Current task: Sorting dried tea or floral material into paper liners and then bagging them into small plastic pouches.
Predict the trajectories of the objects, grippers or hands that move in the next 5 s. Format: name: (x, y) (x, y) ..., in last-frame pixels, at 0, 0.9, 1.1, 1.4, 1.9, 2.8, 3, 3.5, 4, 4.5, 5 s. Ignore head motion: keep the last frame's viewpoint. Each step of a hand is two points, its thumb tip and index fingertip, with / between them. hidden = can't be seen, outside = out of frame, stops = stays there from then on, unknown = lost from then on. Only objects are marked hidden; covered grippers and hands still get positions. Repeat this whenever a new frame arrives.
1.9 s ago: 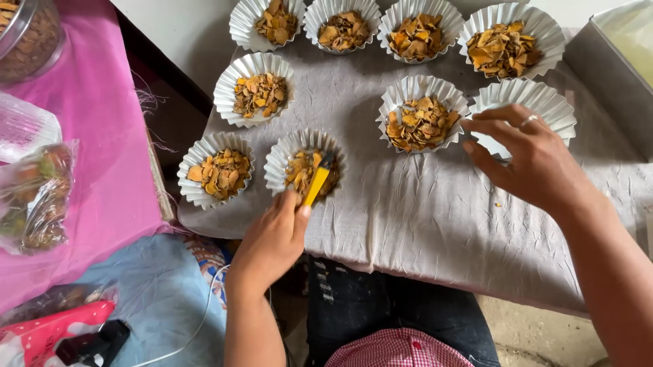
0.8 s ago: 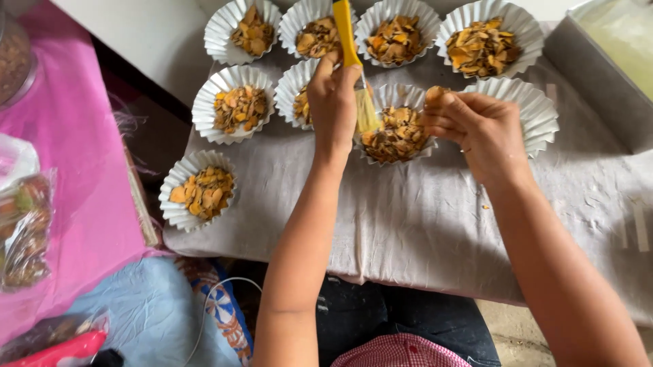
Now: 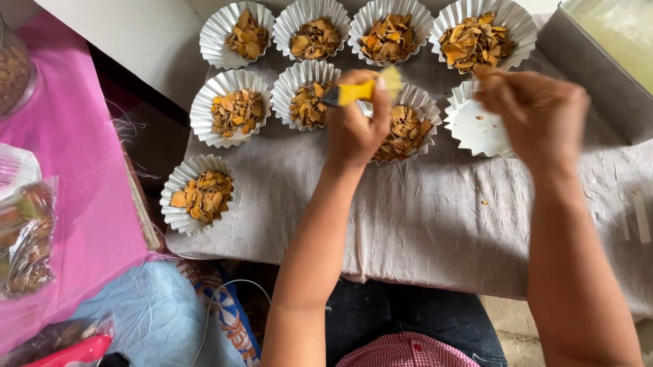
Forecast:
yellow-handled brush: (361, 92) (349, 82) (343, 90) (340, 82) (339, 82) (347, 82) (345, 85) (362, 90) (348, 86) (364, 94) (369, 86)
dried orange slice: (484, 72) (477, 142) (477, 142) (477, 142) hidden hidden hidden hidden hidden hidden hidden
dried orange slice: hidden hidden (417, 99) (459, 97) (474, 138) (474, 138) (474, 138) hidden hidden hidden hidden
left hand: (384, 87)/(380, 81) (366, 78)/(354, 70) (371, 82)/(357, 75) (357, 82)/(348, 80) (355, 81)/(345, 79) (371, 82)/(359, 79) (367, 81)/(357, 78) (386, 87)/(372, 75) (371, 82)/(356, 70) (394, 84)/(382, 78) (394, 84)/(382, 78)
right hand: (483, 85)/(481, 90) (402, 124)/(407, 123) (420, 102)/(419, 108) (475, 92)/(474, 94) (394, 145)/(400, 136) (490, 97)/(487, 96) (478, 89)/(475, 78) (412, 134)/(417, 114) (405, 132)/(403, 126) (438, 87)/(437, 84) (488, 101)/(497, 90)

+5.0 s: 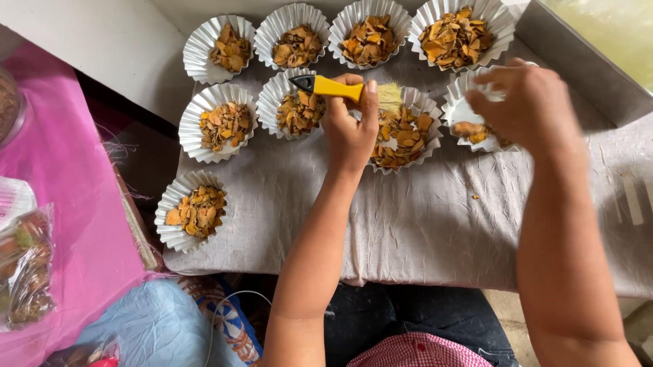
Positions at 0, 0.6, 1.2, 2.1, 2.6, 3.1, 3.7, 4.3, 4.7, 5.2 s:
yellow-handled brush: (347, 91) (338, 91) (333, 93) (334, 89) (332, 92) (326, 93) (325, 92) (348, 100) (344, 95) (342, 96)
dried orange slice: hidden hidden hidden hidden (398, 114) (491, 100) hidden hidden hidden hidden
left hand: (371, 87)/(359, 82) (361, 85)/(351, 81) (360, 84)/(351, 83) (357, 85)/(349, 82) (355, 84)/(347, 81) (351, 85)/(345, 83) (347, 84)/(341, 82) (373, 97)/(368, 100) (366, 92)/(360, 90) (362, 89)/(356, 86)
right hand: (468, 94)/(476, 83) (396, 129)/(393, 120) (411, 103)/(413, 98) (395, 159)/(409, 152) (403, 115)/(397, 110) (493, 95)/(500, 89) (379, 139)/(385, 138) (471, 78)/(475, 82) (421, 119)/(423, 112) (414, 106)/(409, 95)

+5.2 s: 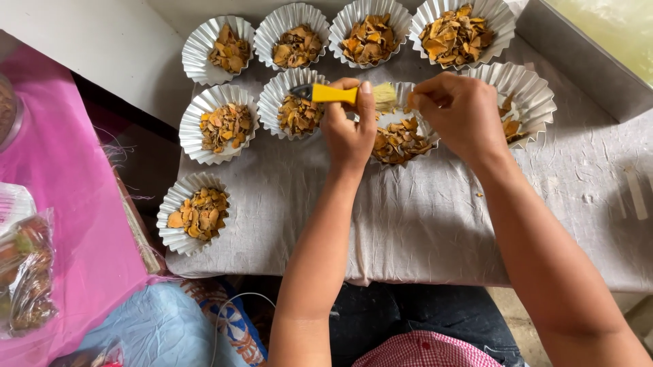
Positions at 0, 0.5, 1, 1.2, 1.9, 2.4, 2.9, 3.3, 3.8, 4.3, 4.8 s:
yellow-handled brush: (345, 95) (350, 93) (332, 90) (334, 90) (341, 94) (338, 92) (341, 92) (338, 92) (351, 100) (340, 91) (342, 90)
dried orange slice: (411, 101) (492, 78) hidden hidden hidden hidden hidden hidden hidden hidden hidden
left hand: (365, 87)/(359, 84) (370, 87)/(362, 84) (353, 82)/(346, 79) (354, 82)/(345, 79) (362, 87)/(356, 83) (359, 84)/(351, 79) (362, 85)/(353, 79) (361, 84)/(352, 80) (378, 93)/(371, 90) (365, 86)/(360, 86) (364, 87)/(360, 86)
right hand: (417, 104)/(413, 93) (493, 74)/(493, 64) (378, 152)/(377, 136) (392, 136)/(391, 134) (482, 92)/(471, 80) (391, 148)/(396, 147) (398, 152)/(400, 147) (399, 126)/(399, 116) (417, 101)/(415, 92) (491, 102)/(503, 99) (410, 135)/(429, 141)

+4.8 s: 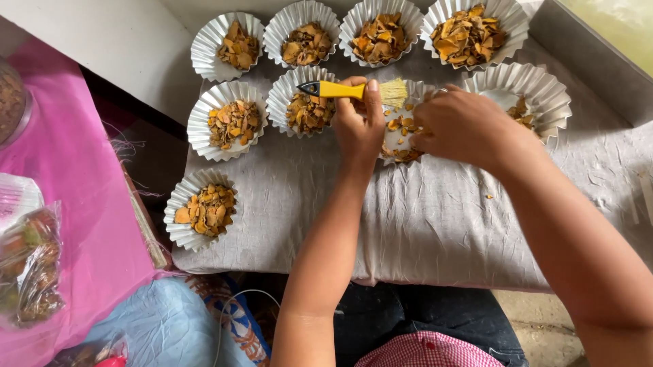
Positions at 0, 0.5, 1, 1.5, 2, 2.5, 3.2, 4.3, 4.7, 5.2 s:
yellow-handled brush: (352, 91) (332, 90) (340, 90) (349, 95) (369, 89) (350, 90) (358, 91) stops
left hand: (375, 87)/(370, 86) (352, 82)/(348, 80) (362, 82)/(356, 80) (376, 85)/(369, 79) (390, 90)/(384, 88) (371, 83)/(363, 80) (383, 86)/(378, 85) (376, 83)/(369, 82) (376, 91)/(371, 90) (380, 88)/(374, 89)
right hand: (419, 136)/(438, 143) (438, 145)/(431, 146) (426, 135)/(427, 132) (423, 107)/(419, 102) (542, 107)/(527, 97) (397, 133)/(394, 126) (430, 86)/(428, 86) (415, 122)/(411, 113) (440, 99)/(440, 97) (520, 104)/(513, 84)

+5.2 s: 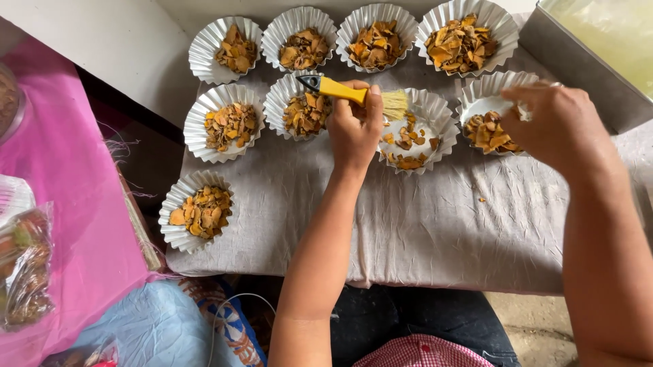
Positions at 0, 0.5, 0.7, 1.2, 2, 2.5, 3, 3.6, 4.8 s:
yellow-handled brush: (353, 94) (350, 94) (345, 93) (343, 93) (346, 94) (346, 95) (350, 95) (416, 115) (382, 94)
left hand: (375, 92)/(369, 93) (371, 91)/(364, 91) (366, 89)/(360, 88) (366, 88)/(360, 90) (369, 88)/(362, 84) (366, 88)/(359, 86) (372, 90)/(366, 90) (432, 133)/(423, 134) (394, 112)/(386, 113)
right hand: (509, 109)/(502, 89) (400, 171)/(394, 127) (406, 130)/(402, 116) (404, 127)/(400, 115) (507, 105)/(501, 104) (398, 141)/(399, 130) (426, 94)/(424, 90) (461, 130)/(451, 107) (444, 142)/(436, 125)

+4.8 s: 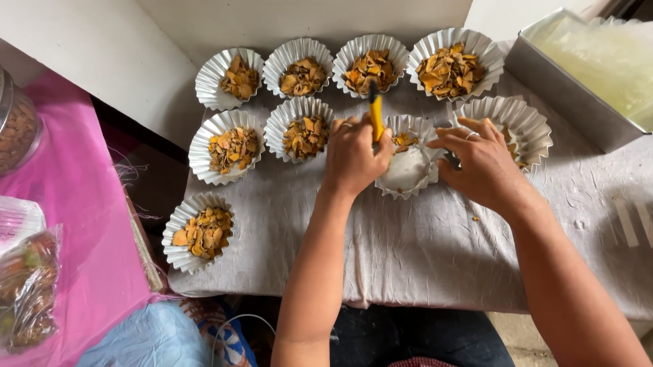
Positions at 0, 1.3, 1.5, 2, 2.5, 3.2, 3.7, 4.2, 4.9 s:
yellow-handled brush: (377, 120) (329, 115) (329, 115) (328, 115) (341, 116) (341, 117) (335, 116) (333, 116) (344, 117)
left hand: (388, 137)/(381, 137) (345, 108)/(344, 109) (343, 109)/(342, 109) (347, 106)/(348, 105) (361, 113)/(363, 113) (356, 112)/(355, 111) (351, 111)/(348, 109) (347, 108)/(344, 107) (362, 113)/(362, 113)
right hand: (437, 164)/(429, 149) (376, 159)/(397, 129) (376, 157)/(389, 139) (386, 128)/(392, 118) (453, 113)/(445, 98) (392, 160)/(384, 139) (383, 153)/(387, 144) (385, 151)/(385, 142) (420, 134)/(422, 123)

